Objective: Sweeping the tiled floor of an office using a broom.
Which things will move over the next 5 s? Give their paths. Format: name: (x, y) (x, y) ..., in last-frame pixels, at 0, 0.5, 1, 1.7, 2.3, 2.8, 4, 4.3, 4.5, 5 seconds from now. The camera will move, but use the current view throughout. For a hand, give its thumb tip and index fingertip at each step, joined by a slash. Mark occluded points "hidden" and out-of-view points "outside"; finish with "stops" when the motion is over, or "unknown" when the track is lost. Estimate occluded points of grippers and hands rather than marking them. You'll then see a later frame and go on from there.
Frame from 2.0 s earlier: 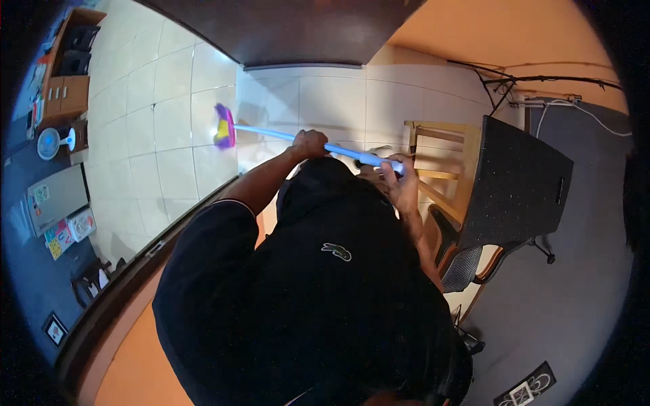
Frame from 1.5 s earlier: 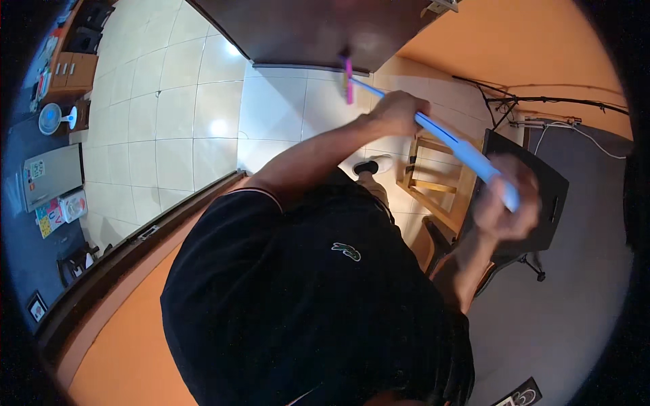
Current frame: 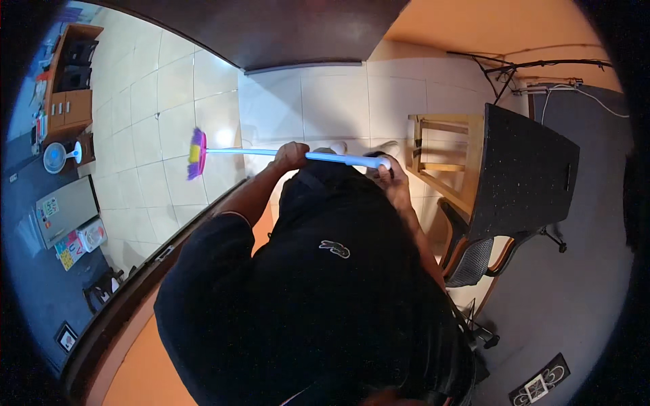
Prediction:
blue-handled broom with purple and yellow bristles: (268, 152) (334, 121) (456, 117) (290, 94) (337, 31) (263, 55) (210, 103) (221, 75) (242, 57) (177, 51)
left hand: (311, 159)/(304, 156) (390, 142)/(386, 137) (462, 159)/(456, 145) (340, 111)/(332, 106) (369, 66)/(368, 66) (310, 75)/(306, 76) (261, 97)/(257, 100) (292, 67)/(287, 68) (293, 62)/(291, 64) (235, 41)/(231, 50)
right hand: (380, 165)/(378, 159) (494, 165)/(486, 150) (540, 204)/(534, 195) (419, 101)/(414, 103) (323, 31)/(341, 30) (310, 66)/(325, 57) (299, 66)/(296, 70) outside/(332, 5) (265, 27)/(268, 27) (205, 31)/(232, 39)

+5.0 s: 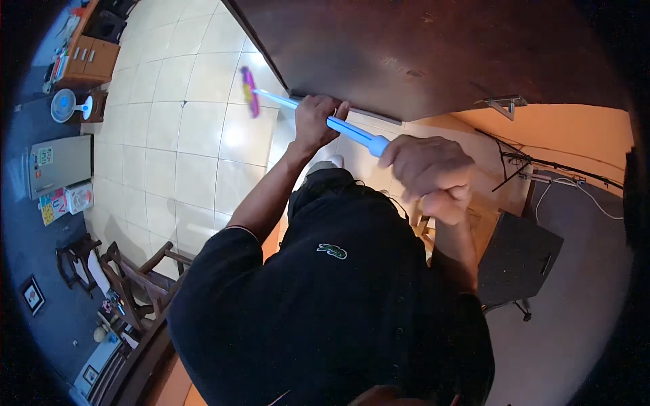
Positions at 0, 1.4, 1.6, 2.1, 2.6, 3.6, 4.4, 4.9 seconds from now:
blue-handled broom with purple and yellow bristles: (303, 108) (534, 270) (542, 269) (517, 221) (520, 224) (542, 209) (568, 225) (585, 212)
left hand: (345, 108)/(335, 113) (400, 196)/(400, 182) (370, 181)/(367, 183) (342, 165)/(337, 161) (400, 156)/(392, 151) (447, 150)/(441, 144) (501, 158)/(497, 155) (495, 125)/(492, 124)
right hand: (422, 195)/(420, 192) (527, 315)/(520, 296) (535, 301)/(532, 287) (521, 212)/(514, 212) (520, 220)/(514, 221) (544, 222)/(538, 217) (568, 235)/(565, 236) (584, 215)/(583, 217)

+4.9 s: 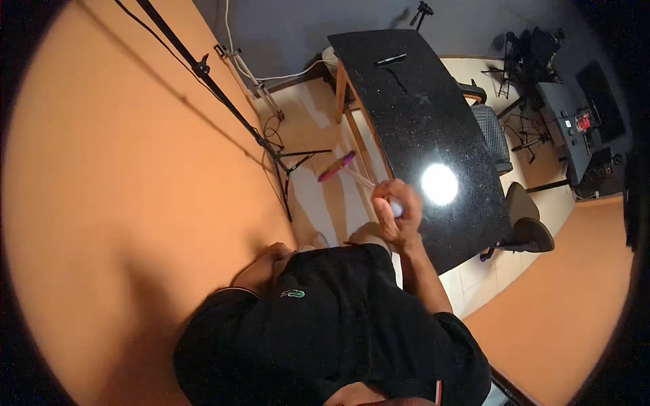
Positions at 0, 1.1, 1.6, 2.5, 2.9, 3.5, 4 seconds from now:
blue-handled broom with purple and yellow bristles: (364, 181) (372, 156) (361, 172) (340, 100) (330, 110) (310, 113) (317, 107)
left hand: (293, 250)/(293, 250) (301, 173)/(298, 179) (282, 183)/(280, 187) (268, 179)/(267, 184) (270, 179)/(270, 179) (268, 197)/(266, 201) (270, 195)/(265, 200)
right hand: (381, 197)/(385, 192) (407, 203)/(413, 192) (394, 226)/(395, 225) (397, 152)/(395, 159) (351, 151)/(353, 155) (330, 140)/(334, 144) (334, 140)/(335, 147)

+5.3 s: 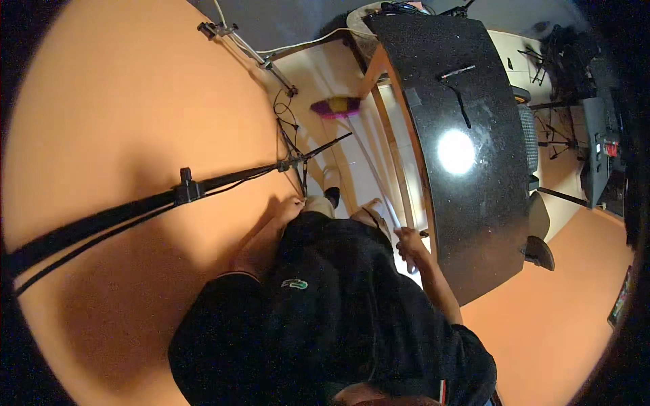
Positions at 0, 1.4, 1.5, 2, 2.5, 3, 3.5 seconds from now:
blue-handled broom with purple and yellow bristles: (374, 174) (382, 165) (379, 159) (379, 157) (379, 157) (378, 155) (366, 176)
black tripod light stand: (188, 191) (188, 191) (188, 191) (183, 187) (183, 188) (165, 189) (171, 190)
left hand: (304, 204)/(301, 206) (175, 194)/(188, 173) (174, 196)/(190, 166) (178, 204)/(206, 165) (183, 210)/(210, 167) (161, 215)/(200, 175) (164, 217)/(204, 177)
right hand: (395, 228)/(394, 234) (396, 208)/(399, 208) (395, 204)/(397, 204) (406, 202)/(406, 203) (408, 208)/(408, 212) (397, 202)/(398, 201) (403, 210)/(407, 211)

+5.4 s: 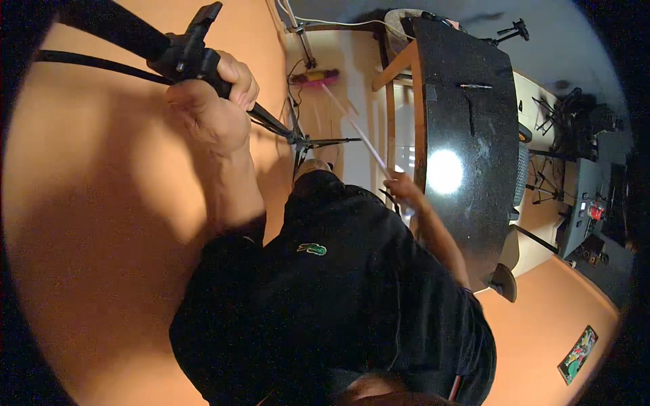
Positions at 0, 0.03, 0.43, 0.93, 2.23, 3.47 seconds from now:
blue-handled broom with purple and yellow bristles: (359, 131) (357, 131) (399, 169) (379, 141) (373, 92) (375, 154)
black tripod light stand: hidden hidden (223, 50) (240, 49) (189, 65) hidden
right hand: (388, 183)/(389, 179) (387, 183)/(388, 180) (439, 220)/(439, 208) (405, 202)/(407, 196) (372, 120)/(376, 120) (382, 222)/(384, 226)

